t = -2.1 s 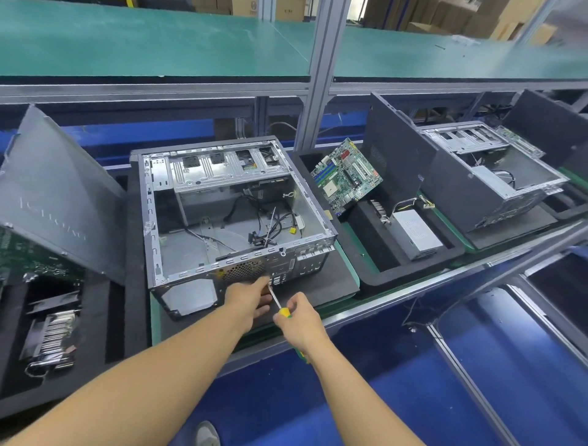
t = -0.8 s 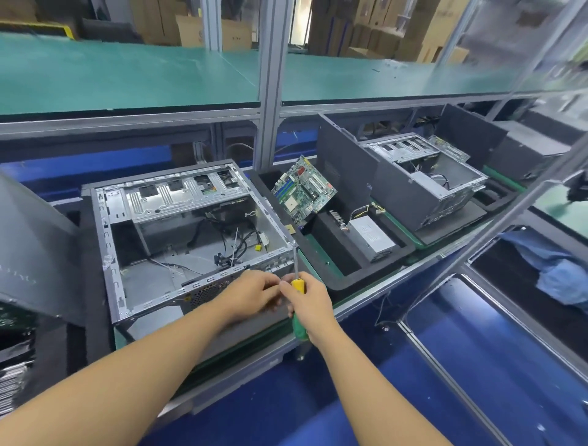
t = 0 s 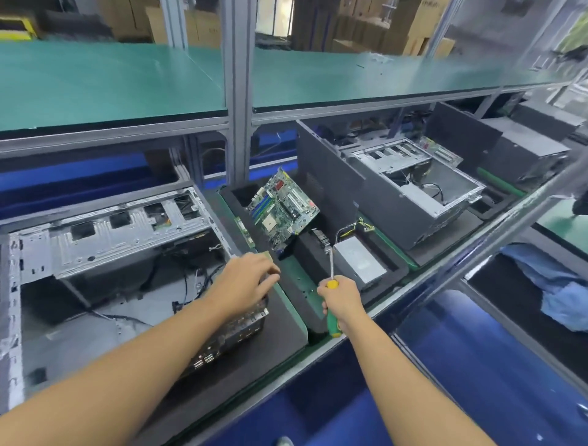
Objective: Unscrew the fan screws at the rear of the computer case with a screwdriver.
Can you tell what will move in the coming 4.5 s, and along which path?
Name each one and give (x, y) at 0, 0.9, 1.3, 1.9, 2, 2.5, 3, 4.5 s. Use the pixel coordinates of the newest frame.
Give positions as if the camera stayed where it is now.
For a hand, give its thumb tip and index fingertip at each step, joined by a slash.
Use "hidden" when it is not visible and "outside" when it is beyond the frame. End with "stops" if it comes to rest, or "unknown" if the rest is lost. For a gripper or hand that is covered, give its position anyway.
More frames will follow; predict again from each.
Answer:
green and yellow screwdriver: (332, 290) (287, 250) (254, 277) (150, 433) (150, 445) outside outside outside
left hand: (279, 273)/(278, 274) (241, 274)/(238, 260) (142, 384)/(148, 348) (134, 380)/(132, 362) (135, 379)/(137, 360) (122, 381)/(126, 373) (123, 381)/(118, 381) (133, 379)/(126, 374)
right hand: (323, 291)/(321, 291) (284, 243)/(273, 244) (245, 275)/(240, 271) (143, 434)/(126, 393) (143, 445)/(126, 401) outside/(116, 408) outside/(141, 423) (128, 438)/outside

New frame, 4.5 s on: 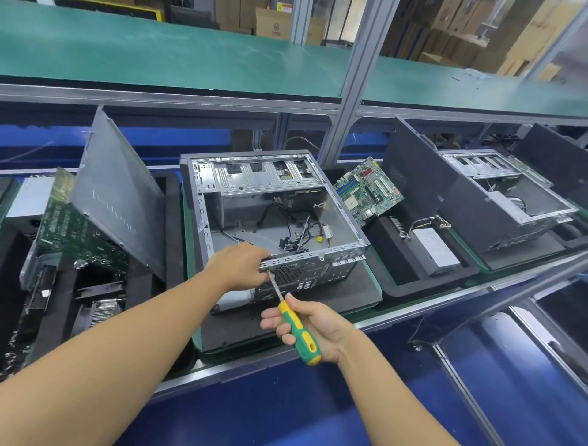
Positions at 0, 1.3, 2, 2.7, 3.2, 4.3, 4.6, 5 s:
right hand: (281, 298)/(263, 319) (280, 308)/(268, 323) (278, 309)/(290, 316) (281, 315)/(290, 320) (286, 306)/(273, 321) (277, 310)/(269, 325) (281, 310)/(280, 327) (281, 308)/(279, 326)

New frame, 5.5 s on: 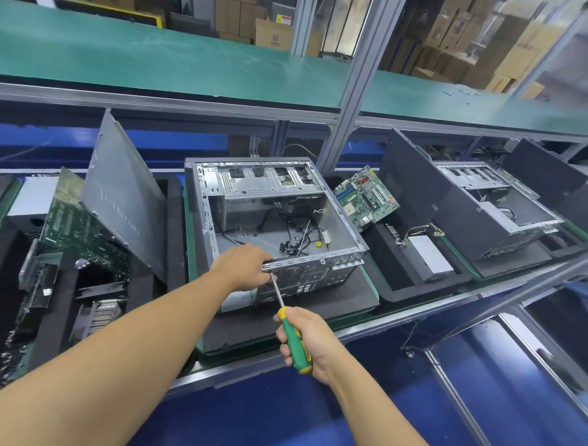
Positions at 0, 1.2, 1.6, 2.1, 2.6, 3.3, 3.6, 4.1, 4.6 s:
green and yellow screwdriver: (286, 318) (292, 313) (290, 313) (288, 316) (293, 312) (295, 312) (293, 312) (295, 316) (299, 310)
right hand: (285, 312)/(276, 322) (289, 310)/(294, 326) (283, 313)/(288, 326) (286, 309)/(278, 324) (286, 309)/(291, 324) (291, 309)/(296, 325) (288, 311)/(295, 319) (289, 315)/(279, 325) (294, 310)/(302, 320)

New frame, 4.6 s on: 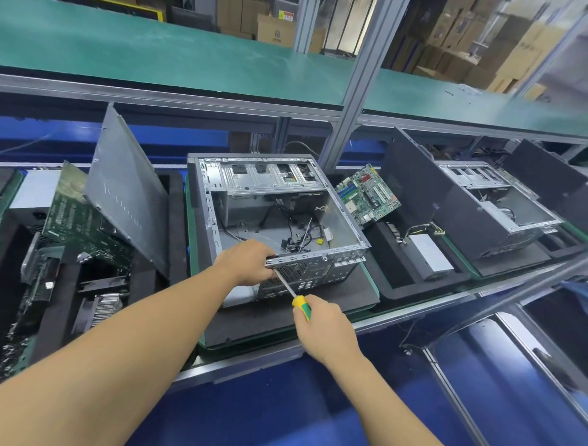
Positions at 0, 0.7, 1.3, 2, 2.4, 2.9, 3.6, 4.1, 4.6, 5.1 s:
green and yellow screwdriver: (301, 305) (295, 308) (292, 313) stops
right hand: (297, 306)/(305, 315) (294, 302)/(293, 318) (291, 307)/(275, 322) (282, 308)/(281, 319) (282, 311)/(286, 318) (283, 304)/(277, 317) (280, 313)/(289, 315) (284, 308)/(277, 321) (279, 308)/(285, 314) (285, 310)/(281, 316)

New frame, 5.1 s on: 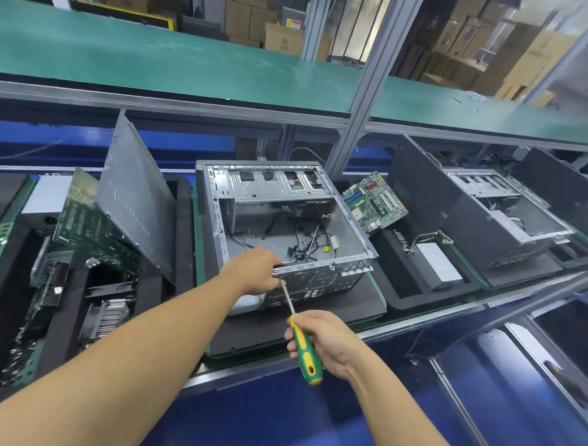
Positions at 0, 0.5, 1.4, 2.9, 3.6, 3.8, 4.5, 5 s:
green and yellow screwdriver: (296, 326) (296, 327) (295, 328) (301, 324) (299, 322) (301, 323) (317, 308) (295, 288)
left hand: (281, 279)/(265, 275) (281, 278)/(267, 277) (279, 278)/(267, 277) (279, 279)/(270, 277) (276, 280)/(290, 270) (274, 281)/(279, 280) (279, 278)/(297, 261) (273, 275)/(295, 259)
right hand: (291, 320)/(287, 326) (292, 314)/(281, 330) (293, 318)/(282, 330) (284, 319)/(291, 319) (286, 318)/(291, 320) (288, 318)/(292, 318) (297, 295)/(299, 298) (278, 276)/(285, 289)

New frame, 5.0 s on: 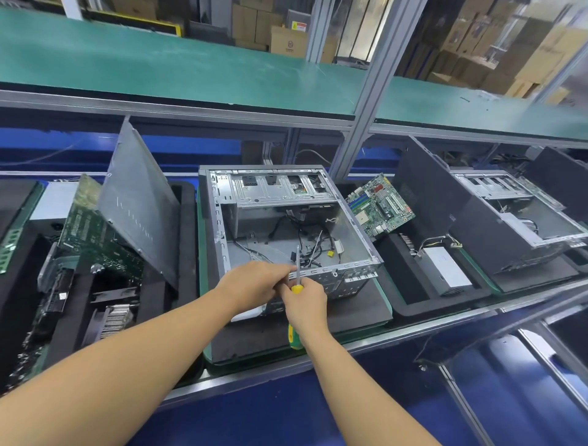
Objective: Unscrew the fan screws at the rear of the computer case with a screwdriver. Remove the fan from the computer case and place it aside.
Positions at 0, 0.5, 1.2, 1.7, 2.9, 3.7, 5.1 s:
green and yellow screwdriver: (297, 295) (304, 297) (353, 286) (418, 256) (404, 267) (349, 265) hidden
left hand: (274, 282)/(297, 265) (277, 271)/(292, 271) (296, 251)/(295, 252) (394, 249)/(395, 250) (382, 259)/(380, 262) (350, 224)/(359, 217) (258, 262)/(253, 270)
right hand: (280, 282)/(287, 296) (286, 287)/(288, 294) (334, 277)/(335, 279) (398, 252)/(401, 250) (399, 261)/(396, 264) (350, 257)/(348, 255) (299, 250)/(306, 259)

